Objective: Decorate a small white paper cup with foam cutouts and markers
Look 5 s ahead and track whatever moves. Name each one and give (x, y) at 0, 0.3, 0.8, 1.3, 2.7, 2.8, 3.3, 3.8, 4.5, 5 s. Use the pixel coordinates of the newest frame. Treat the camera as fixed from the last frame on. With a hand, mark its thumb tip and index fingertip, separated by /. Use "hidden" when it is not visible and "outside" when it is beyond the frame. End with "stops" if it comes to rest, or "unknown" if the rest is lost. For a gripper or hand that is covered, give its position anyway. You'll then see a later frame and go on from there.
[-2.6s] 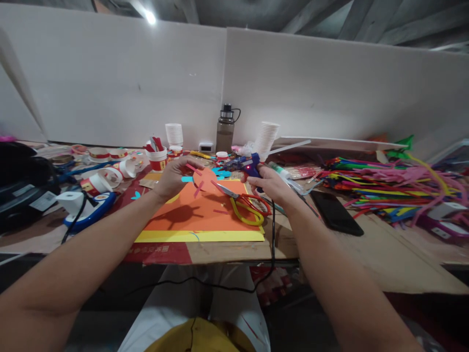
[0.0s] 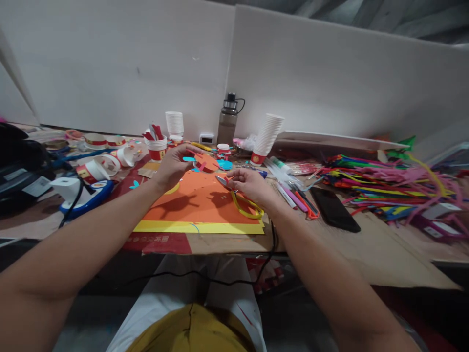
paper cup craft with blue foam cutouts: (207, 163) (206, 174) (212, 190) (213, 193) (215, 172) (215, 163) (221, 171) (223, 169) (223, 170) (226, 167)
left hand: (205, 164)/(202, 155) (205, 172)/(205, 164) (214, 185)/(212, 179) (215, 188)/(214, 181) (215, 176)/(213, 169) (214, 171)/(212, 164) (218, 176)/(215, 174) (221, 172)/(220, 183) (219, 173)/(218, 182) (208, 158)/(213, 178)
right hand: (226, 183)/(226, 179) (232, 175)/(235, 176) (225, 182)/(230, 177) (222, 185)/(227, 178) (237, 163)/(237, 166) (239, 161)/(237, 166) (232, 164)/(232, 168) (226, 172)/(229, 179) (224, 174)/(228, 182) (228, 170)/(231, 177)

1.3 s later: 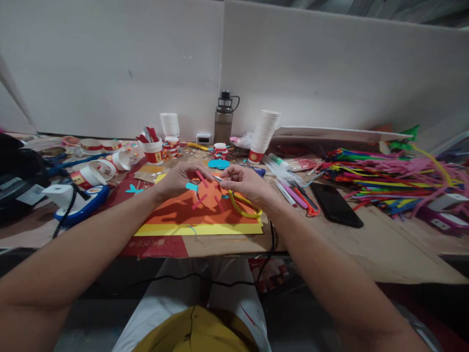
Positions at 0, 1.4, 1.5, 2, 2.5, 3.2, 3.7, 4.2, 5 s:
paper cup craft with blue foam cutouts: (209, 194) (210, 172) (210, 162) (216, 170) (218, 168) (218, 170) (220, 166) (218, 169) (219, 173)
left hand: (209, 189)/(210, 181) (210, 176)/(209, 169) (209, 171)/(208, 164) (213, 175)/(211, 174) (216, 172)/(216, 182) (214, 173)/(214, 182) (202, 158)/(209, 178) (213, 168)/(215, 179) (215, 175)/(212, 182)
right hand: (218, 185)/(222, 178) (232, 161)/(232, 165) (233, 159)/(233, 165) (227, 163)/(228, 168) (221, 171)/(225, 178) (219, 174)/(224, 181) (222, 169)/(227, 177) (221, 172)/(225, 180) (222, 173)/(223, 180)

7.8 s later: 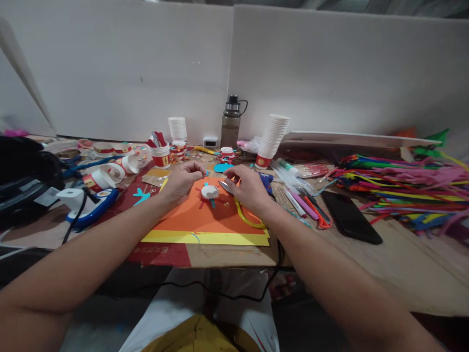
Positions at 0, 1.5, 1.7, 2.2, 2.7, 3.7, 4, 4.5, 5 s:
left hand: (205, 177)/(205, 174) (222, 188)/(229, 165) (223, 191)/(231, 166) (217, 184)/(227, 164) (222, 197)/(238, 172) (203, 161)/(199, 167) (205, 166)/(202, 173) (207, 178)/(201, 185) (204, 179)/(193, 191)
right hand: (226, 179)/(224, 178) (234, 175)/(232, 177) (236, 176)/(235, 178) (240, 168)/(239, 171) (232, 172)/(229, 175) (217, 202)/(223, 217) (224, 199)/(225, 200) (220, 197)/(223, 192) (210, 195)/(208, 182)

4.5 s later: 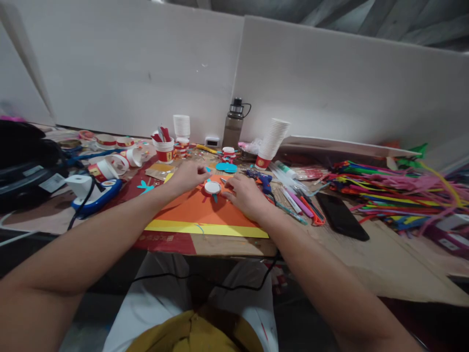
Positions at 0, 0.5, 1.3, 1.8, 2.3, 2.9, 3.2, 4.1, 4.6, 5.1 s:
paper cup craft with blue foam cutouts: (213, 188) (211, 186) (205, 162) (194, 146) (188, 138) (187, 145) (185, 149) (186, 153) stops
left hand: (211, 174)/(205, 181) (208, 175)/(197, 186) (206, 161)/(202, 167) (195, 145)/(193, 151) (188, 135)/(185, 143) (187, 146)/(185, 150) (185, 151)/(184, 154) stops
right hand: (222, 193)/(225, 189) (213, 191)/(211, 179) (219, 194)/(222, 184) (200, 194)/(203, 182) (190, 200)/(192, 193) (188, 201)/(190, 193) (198, 186)/(196, 184) (197, 199)/(193, 192) (199, 192)/(204, 185) (195, 187)/(196, 182)

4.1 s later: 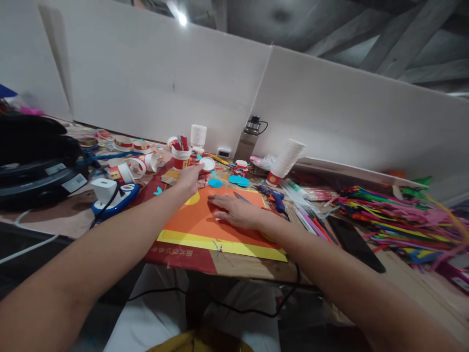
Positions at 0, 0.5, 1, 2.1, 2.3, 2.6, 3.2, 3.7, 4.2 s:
paper cup craft with blue foam cutouts: (207, 165) (207, 166) (206, 165) (215, 170) (222, 172) (226, 172) (230, 175) (231, 178) (244, 190)
left hand: (207, 164)/(206, 166) (208, 164)/(205, 166) (205, 163)/(203, 164) (211, 171)/(213, 172) (217, 173)/(220, 174) (222, 173)/(223, 173) (227, 172)/(222, 175) (228, 177)/(222, 180) (239, 189)/(234, 187)
right hand: (214, 213)/(208, 204) (214, 205)/(218, 197) (211, 199)/(211, 194) (218, 264)/(206, 267) (203, 289)/(204, 292) (207, 283)/(206, 287) (245, 229)/(236, 225) (270, 194)/(267, 194) (242, 202)/(241, 196)

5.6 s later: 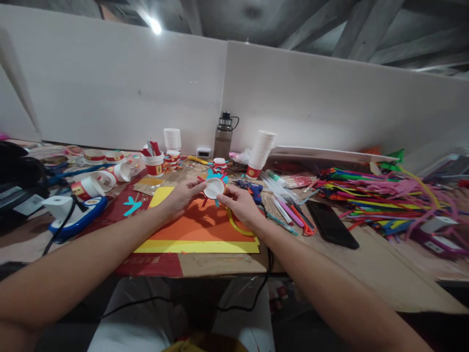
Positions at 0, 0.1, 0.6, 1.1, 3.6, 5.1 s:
paper cup craft with blue foam cutouts: (214, 188) (213, 188) (214, 190) (206, 180) (200, 205) (197, 206)
white marker: (282, 211) (282, 211) (282, 211) hidden (281, 210) (241, 186)
left hand: (208, 185)/(211, 187) (209, 184)/(211, 186) (211, 186)/(211, 191) (200, 177)/(200, 181) (201, 199)/(195, 206) (185, 156)/(186, 162)
right hand: (217, 195)/(217, 199) (215, 196)/(216, 200) (220, 190)/(218, 197) (265, 169)/(261, 171) (277, 199)/(285, 204) (242, 191)/(235, 184)

